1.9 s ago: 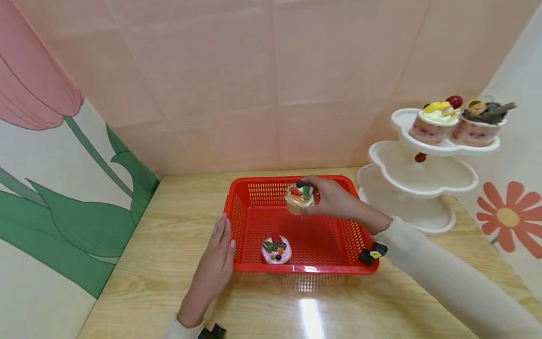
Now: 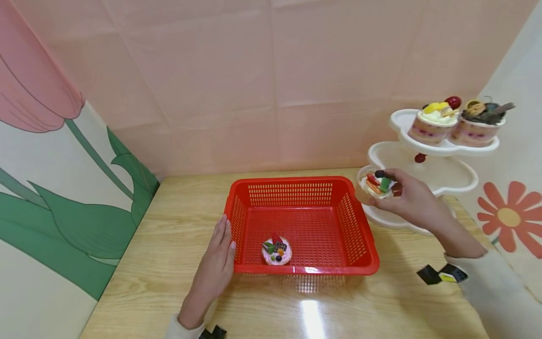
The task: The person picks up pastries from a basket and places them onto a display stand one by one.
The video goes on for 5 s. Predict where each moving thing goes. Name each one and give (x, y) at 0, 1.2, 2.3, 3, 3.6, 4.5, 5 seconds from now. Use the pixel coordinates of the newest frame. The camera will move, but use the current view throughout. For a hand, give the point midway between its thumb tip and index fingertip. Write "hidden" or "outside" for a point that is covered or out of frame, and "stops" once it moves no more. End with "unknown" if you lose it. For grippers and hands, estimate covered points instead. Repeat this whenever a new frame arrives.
white cream fruit cupcake: (376, 186) (414, 173) (412, 170) stops
right hand: (386, 189) (422, 172) (420, 168) (422, 167) (431, 169) (402, 179) (364, 187)

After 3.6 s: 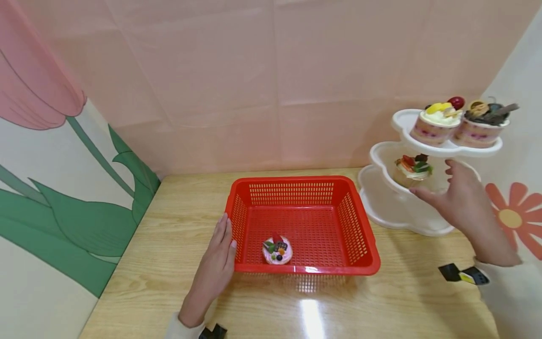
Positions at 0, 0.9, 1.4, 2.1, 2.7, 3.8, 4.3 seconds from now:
right hand: (433, 169) (404, 180) (365, 188) (325, 193) (298, 209) (290, 249) (289, 250)

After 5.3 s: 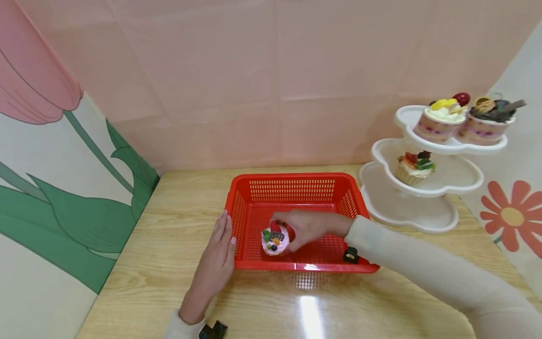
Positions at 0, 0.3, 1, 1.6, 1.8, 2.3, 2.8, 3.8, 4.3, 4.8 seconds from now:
pink cream fruit cupcake: (275, 240) (275, 232) (289, 213) (316, 207) (325, 205) (350, 205) (378, 208) (453, 195) (469, 181) (468, 171)
right hand: (287, 240) (287, 232) (302, 213) (329, 208) (338, 208) (365, 207) (392, 212) (468, 200) (487, 184) (485, 172)

